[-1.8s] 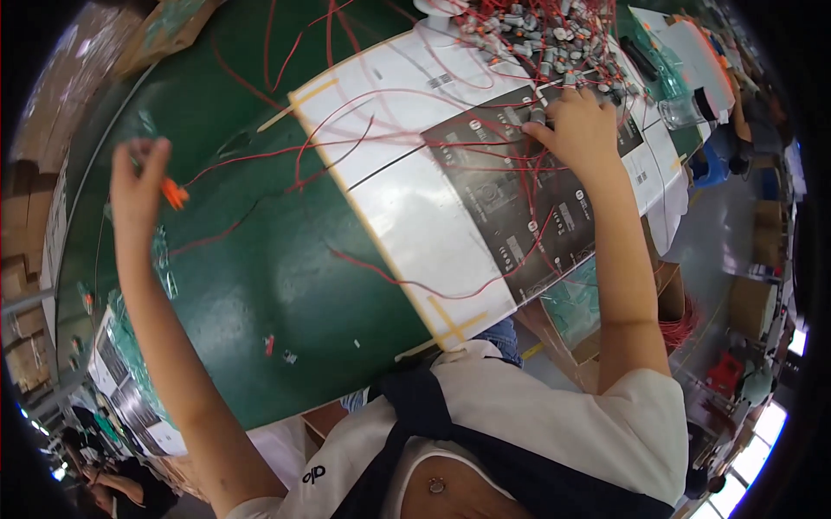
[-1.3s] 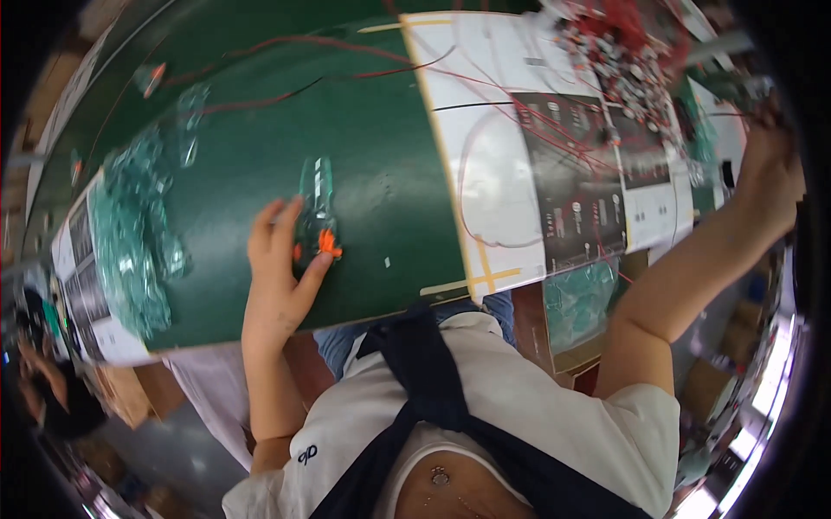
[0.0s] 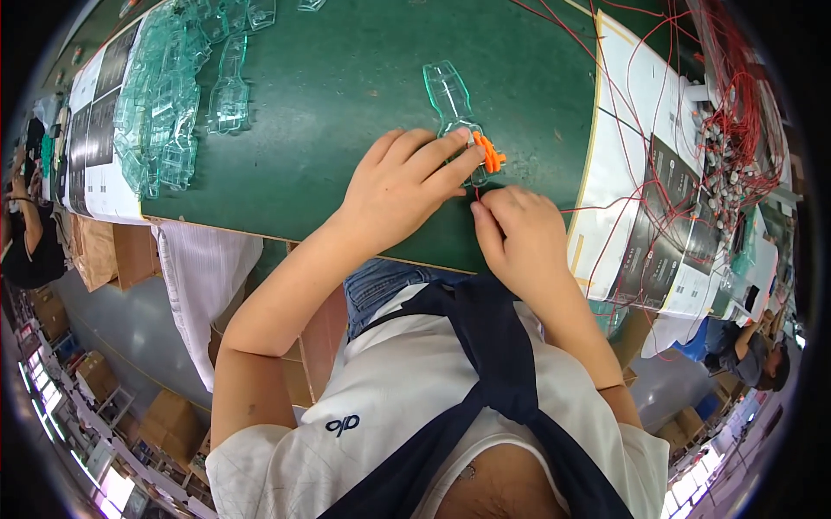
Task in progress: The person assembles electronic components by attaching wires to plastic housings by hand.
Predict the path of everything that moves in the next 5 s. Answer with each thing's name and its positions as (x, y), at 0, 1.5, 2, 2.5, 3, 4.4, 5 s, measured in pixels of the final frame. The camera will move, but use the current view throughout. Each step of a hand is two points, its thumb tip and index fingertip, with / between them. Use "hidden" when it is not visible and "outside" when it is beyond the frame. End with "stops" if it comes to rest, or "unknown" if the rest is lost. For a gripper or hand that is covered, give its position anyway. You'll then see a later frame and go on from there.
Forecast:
clear green housing with orange gears: (461, 123) (458, 120) (467, 145) (463, 122) (460, 126) (491, 137) outside
clear green plastic cover: (312, 4) (312, 4) (338, 37) (398, 26) (515, 79) (504, 126) outside
left hand: (452, 187)/(468, 158) (480, 184)/(469, 156) (483, 184)/(472, 157) (481, 186)/(465, 119) (476, 190)/(429, 107) (466, 164)/(462, 119) outside
right hand: (489, 206)/(495, 201) (493, 134)/(481, 116) (351, 56)/(323, 30) (421, 40)/outside (524, 142)/(534, 90) (466, 162)/(462, 92) (594, 120)/(594, 90)

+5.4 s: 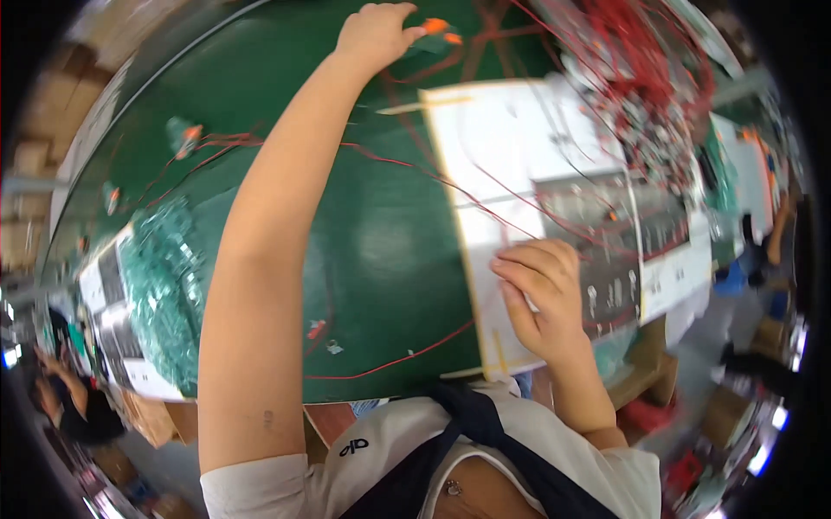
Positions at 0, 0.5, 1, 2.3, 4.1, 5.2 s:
clear green housing with orange gears: (432, 35) (387, 66) (386, 288) (347, 313) (330, 308) (341, 303)
small motor with red wires: hidden hidden (748, 270) (378, 286) (387, 276) (384, 284)
left hand: (403, 33)/(389, 18) (316, 90)/(316, 27) (384, 319)/(400, 285) (382, 321)/(375, 304) (411, 303)/(395, 295) (409, 315)/(392, 304)
right hand: (509, 282)/(500, 259) (623, 216)/(625, 196) (717, 295)/(692, 217) (389, 282)/(391, 274) (427, 324)/(414, 321) (392, 187)/(353, 169)

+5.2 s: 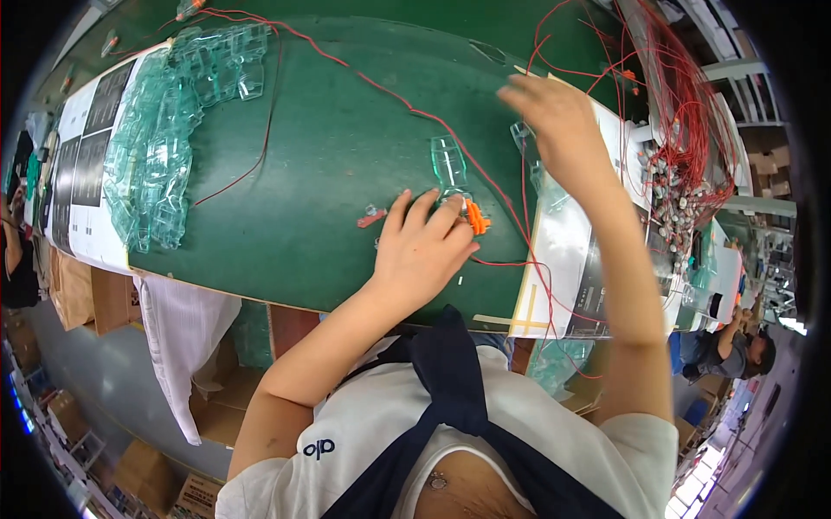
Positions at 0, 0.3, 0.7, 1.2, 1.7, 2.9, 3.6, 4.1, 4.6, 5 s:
clear green housing with orange gears: (457, 188) (445, 189) (418, 198) (426, 208) (427, 216) outside stops
small motor with red wires: (458, 204) (440, 204) (422, 204) (432, 211) (426, 218) hidden hidden hidden hidden hidden
clear green plastic cover: (538, 166) (551, 185) (553, 201) (419, 199) (420, 202) outside stops
clear green housing with orange gears: (626, 78) (626, 78) (626, 78) (626, 78) (626, 78) (626, 78) outside (485, 137) (481, 203) (451, 202)
green connector with red wires: hidden hidden hidden hidden hidden hidden (632, 305) (611, 279) stops
left hand: (466, 244)/(460, 225) (453, 245)/(448, 216) (445, 250)/(430, 203) (441, 247)/(402, 194) (430, 262)/(395, 195) (506, 6)/outside outside (321, 136)/(371, 84) (396, 221)/(425, 183) (436, 250)/(434, 208)
right hand: (525, 123)/(508, 90) (536, 209)/(555, 166) (547, 240)/(559, 200) (419, 253)/(442, 199) (420, 251)/(435, 198) (584, 257)/(596, 231) (630, 304)/(634, 303) (674, 274)/(665, 279) (704, 278)/(705, 273) (684, 177)/(686, 156)

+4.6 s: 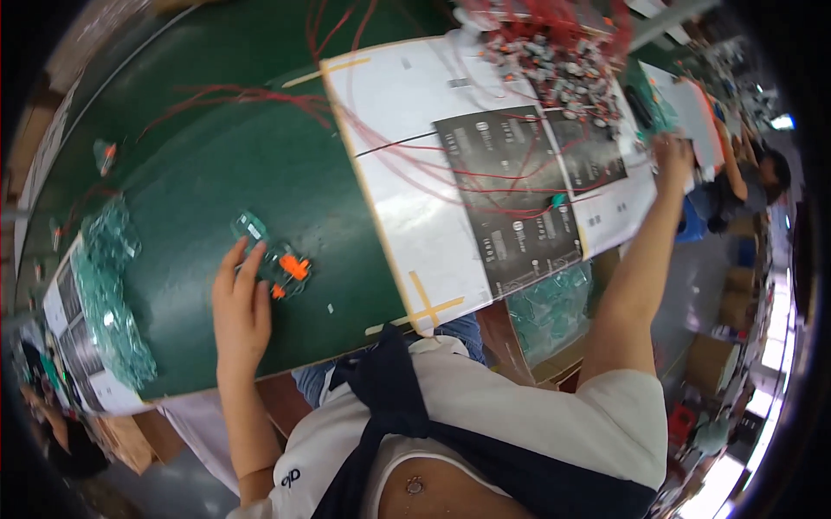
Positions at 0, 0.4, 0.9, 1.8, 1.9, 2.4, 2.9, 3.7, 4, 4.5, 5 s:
clear green housing with orange gears: (273, 253) (268, 259) (266, 246) (271, 242) (269, 243) (271, 245) (244, 262) (249, 263) (239, 270) stops
small motor with red wires: hidden (411, 44) (337, 153) (291, 244) (291, 246) (291, 245) (277, 257) (270, 266) (262, 271) stops
clear green plastic cover: hidden hidden hidden hidden hidden hidden hidden (149, 193) (174, 217) (239, 265) (237, 265)
left hand: (262, 288)/(260, 248) (309, 291)/(280, 262) (310, 301)/(293, 280) (308, 282)/(295, 260) (307, 282)/(294, 259) (309, 282)/(295, 258) (305, 278)/(283, 276) (305, 288)/(273, 271) (304, 292)/(246, 268) (297, 294)/(221, 279) (296, 292)/(224, 273)
right hand: (670, 135)/(668, 129) (413, 62)/(401, 33) (294, 262)/(283, 254) (317, 261)/(318, 258) (308, 270)/(310, 266) (330, 272)/(319, 260) (315, 182)/(318, 172) (269, 152)/(256, 112) (295, 183)/(273, 128) (284, 297)/(258, 251) (281, 297)/(255, 253)

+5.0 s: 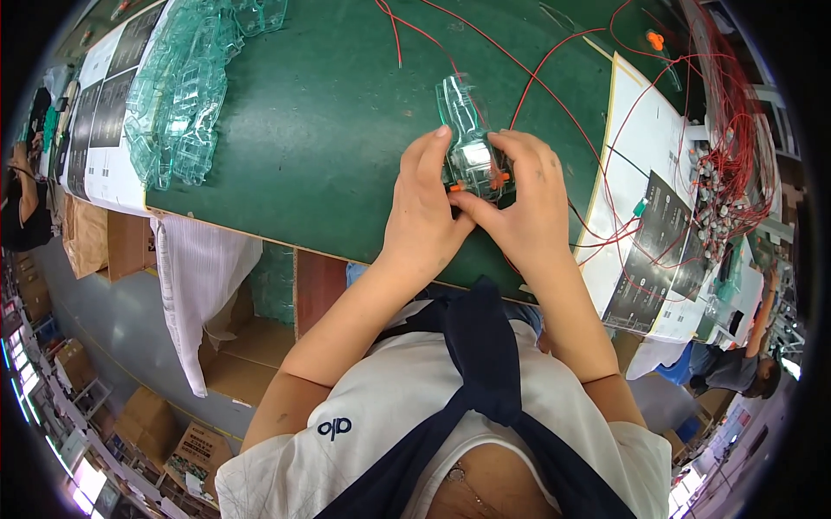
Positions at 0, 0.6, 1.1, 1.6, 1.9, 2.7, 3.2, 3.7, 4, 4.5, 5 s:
clear green housing with orange gears: (471, 147) (470, 144) (476, 139) outside outside outside outside outside outside hidden hidden
green connector with red wires: (640, 208) (640, 208) (640, 208) (516, 72) (577, 53) stops
clear green plastic cover: (466, 134) (466, 131) (486, 131) outside outside outside outside outside outside hidden hidden
clear green housing with orange gears: (661, 54) (661, 54) (661, 54) (661, 54) (661, 54) (547, 99) (554, 182) (554, 182) (509, 176) (503, 163) (502, 156)
small motor with red wires: hidden hidden hidden hidden hidden (698, 266) (727, 279) (526, 202) (484, 172) (491, 169) (491, 165)
left hand: (467, 201)/(442, 129) (480, 223)/(464, 140) (463, 174)/(457, 125) outside outside (471, 61)/(484, 29) (575, 226)/(602, 162) (512, 210)/(514, 171) (469, 224)/(465, 185) (460, 208)/(471, 179) (472, 207)/(487, 178)
right hand: (463, 197)/(490, 139) (454, 188)/(481, 135) (459, 198)/(459, 98) (644, 214)/(658, 186) (666, 284)/(679, 269) (700, 260)/(699, 263) (726, 293)/(728, 281) (547, 222)/(549, 198) (506, 175)/(504, 164) (525, 175)/(526, 172) (512, 228)/(520, 230)

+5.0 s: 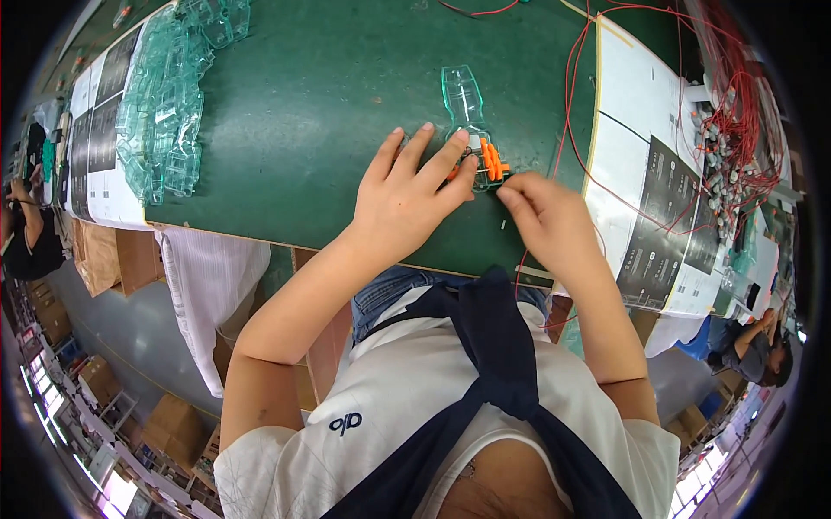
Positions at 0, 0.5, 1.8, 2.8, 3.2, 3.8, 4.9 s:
clear green housing with orange gears: (473, 130) (459, 124) (460, 128) (449, 117) (448, 117) (466, 116) (466, 127)
clear green plastic cover: hidden hidden hidden (272, 11) outside (495, 2) (455, 114)
left hand: (459, 187)/(470, 156) (458, 181)/(467, 153) (462, 183)/(471, 153) (501, 176)/(487, 155) (491, 188)/(478, 163) (488, 192)/(472, 136) (462, 185)/(435, 113)
right hand: (504, 205)/(512, 207) (474, 213)/(476, 205) (500, 193)/(497, 175) outside (384, 27)/(388, 12) (490, 36)/outside (456, 185)/(480, 122)

